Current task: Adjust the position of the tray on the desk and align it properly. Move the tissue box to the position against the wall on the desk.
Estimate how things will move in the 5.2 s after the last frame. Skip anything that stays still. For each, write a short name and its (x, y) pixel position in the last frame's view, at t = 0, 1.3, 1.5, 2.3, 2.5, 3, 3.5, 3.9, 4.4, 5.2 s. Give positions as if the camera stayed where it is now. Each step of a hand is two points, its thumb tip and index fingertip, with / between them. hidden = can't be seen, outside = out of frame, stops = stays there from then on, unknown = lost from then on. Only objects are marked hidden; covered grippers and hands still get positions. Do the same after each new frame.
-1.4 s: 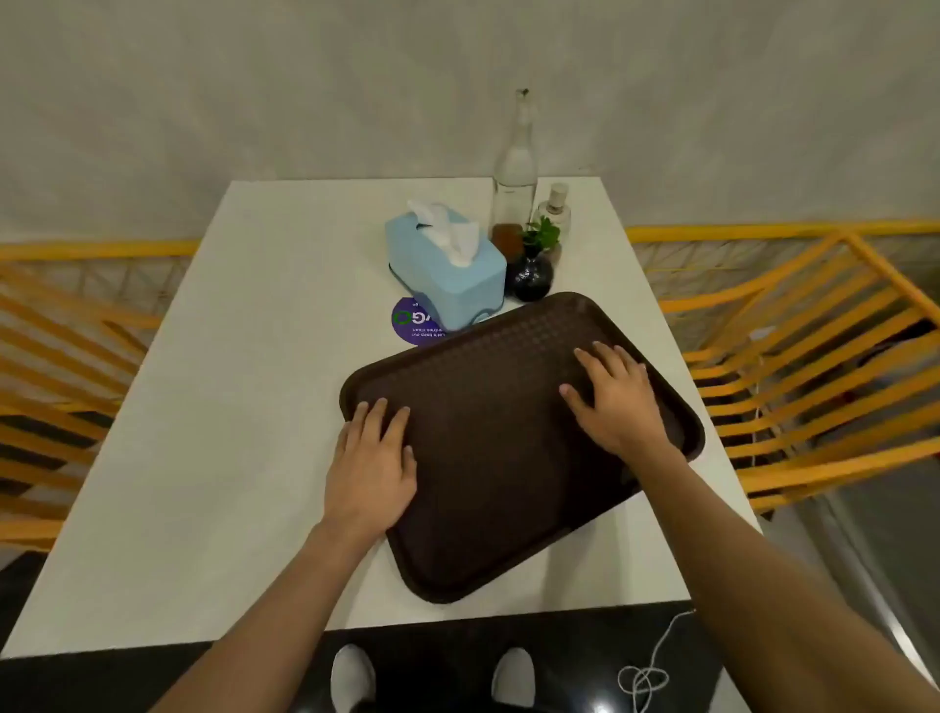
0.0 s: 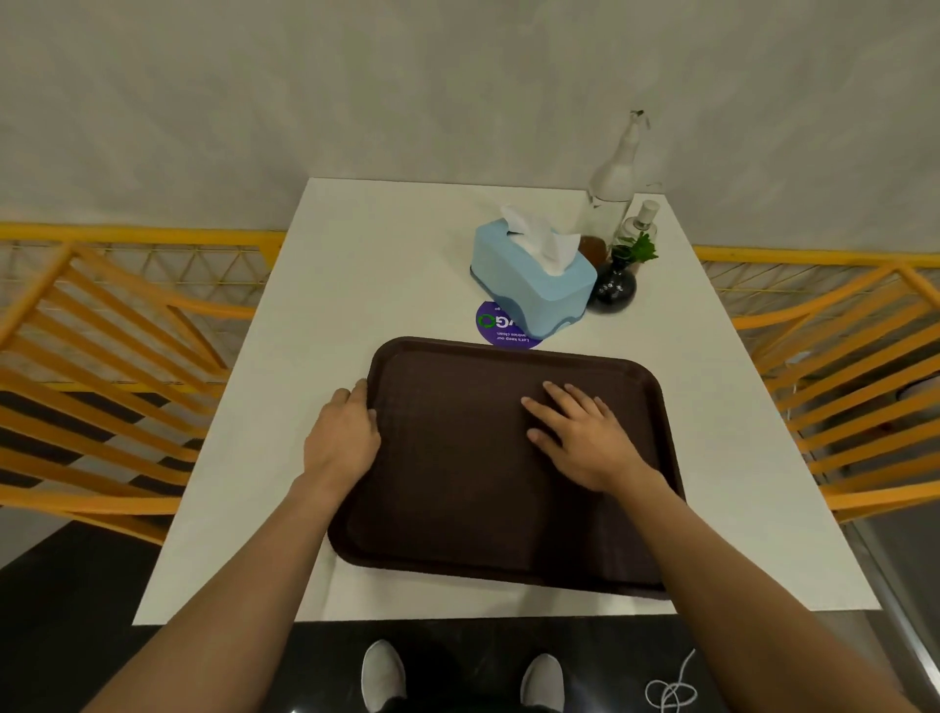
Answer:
dark brown plastic tray: (508, 456) (416, 449) (407, 444) (387, 428) (373, 412) (361, 386) (358, 376) stops
left hand: (370, 408)/(363, 382) (304, 481)/(267, 432) (296, 468)/(265, 419) (260, 443)/(256, 412) (244, 418)/(243, 396) (229, 370)/(228, 347) (234, 364)/(229, 342) (235, 365)/(230, 340) (310, 322)/(302, 293) (510, 275)/(502, 225)
right hand: (533, 429)/(526, 398) (514, 394)/(525, 399) (497, 398)/(512, 386) (478, 395)/(484, 370) (462, 391)/(470, 363) (442, 366)/(454, 344) (442, 358)/(453, 332) (440, 359)/(453, 333) (488, 310)/(496, 300) (528, 299)/(595, 268)

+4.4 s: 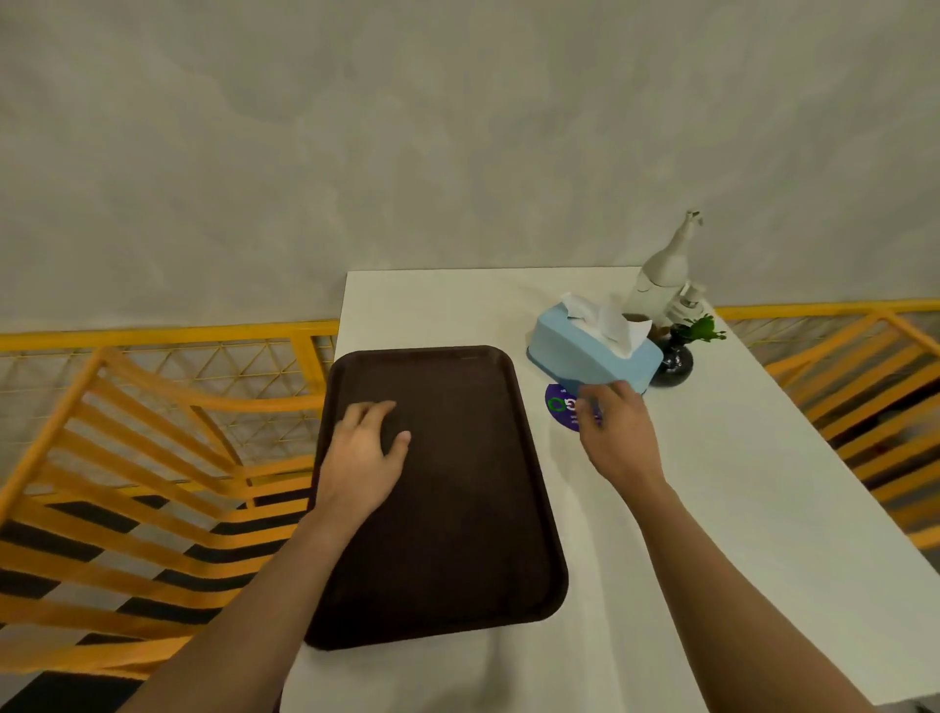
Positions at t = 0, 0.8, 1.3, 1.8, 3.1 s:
light blue tissue box: (595, 350) (599, 351) (570, 334) (511, 303) (394, 274)
left hand: (405, 430)/(390, 399) (580, 360)/(558, 311) (549, 341)/(531, 296) (489, 304)/(461, 278) (368, 278)/(345, 271)
right hand: (580, 401)/(583, 390) (607, 384)/(660, 348) (578, 365)/(629, 329) (532, 322)/(562, 286) (425, 278)/(436, 248)

